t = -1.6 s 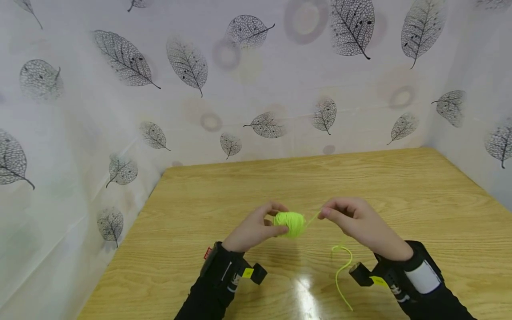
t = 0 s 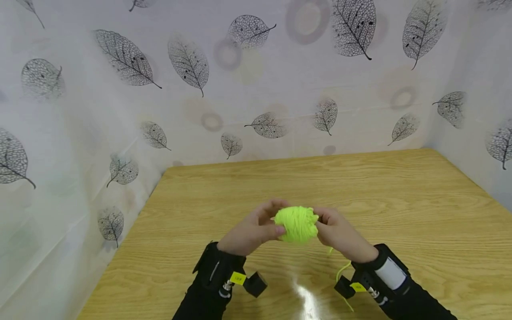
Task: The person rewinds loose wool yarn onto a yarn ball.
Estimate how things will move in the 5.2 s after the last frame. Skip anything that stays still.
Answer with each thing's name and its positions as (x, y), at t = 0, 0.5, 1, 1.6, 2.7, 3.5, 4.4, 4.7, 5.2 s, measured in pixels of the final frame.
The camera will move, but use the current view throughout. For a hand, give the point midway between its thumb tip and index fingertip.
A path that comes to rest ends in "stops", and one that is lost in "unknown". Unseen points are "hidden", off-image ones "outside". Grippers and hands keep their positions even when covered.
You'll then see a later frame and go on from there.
neon yellow yarn ball: (297, 224) (289, 206) (288, 212) (298, 234) (288, 204) (284, 210) (307, 252) (307, 251) (297, 219)
left hand: (291, 220) (283, 203) (286, 208) (298, 230) (281, 201) (283, 207) (306, 244) (302, 241) (290, 214)
right hand: (302, 221) (294, 229) (303, 225) (320, 215) (299, 226) (307, 229) (325, 213) (321, 212) (304, 222)

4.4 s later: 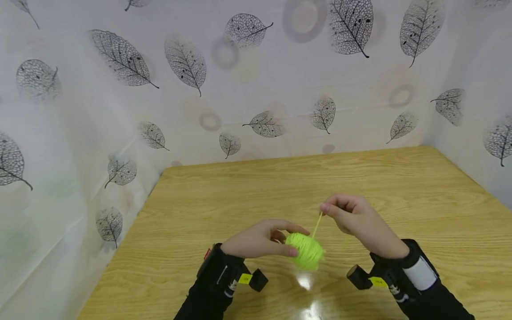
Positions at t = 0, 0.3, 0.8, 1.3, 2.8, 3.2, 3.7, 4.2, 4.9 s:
neon yellow yarn ball: (305, 252) (305, 250) (294, 218) (286, 206) (304, 243) (303, 237) (295, 216) (297, 211) (299, 224)
left hand: (304, 243) (300, 240) (288, 213) (283, 204) (300, 236) (298, 230) (291, 212) (292, 210) (296, 233)
right hand: (323, 212) (319, 211) (302, 221) (294, 236) (309, 225) (305, 217) (302, 206) (303, 205) (303, 217)

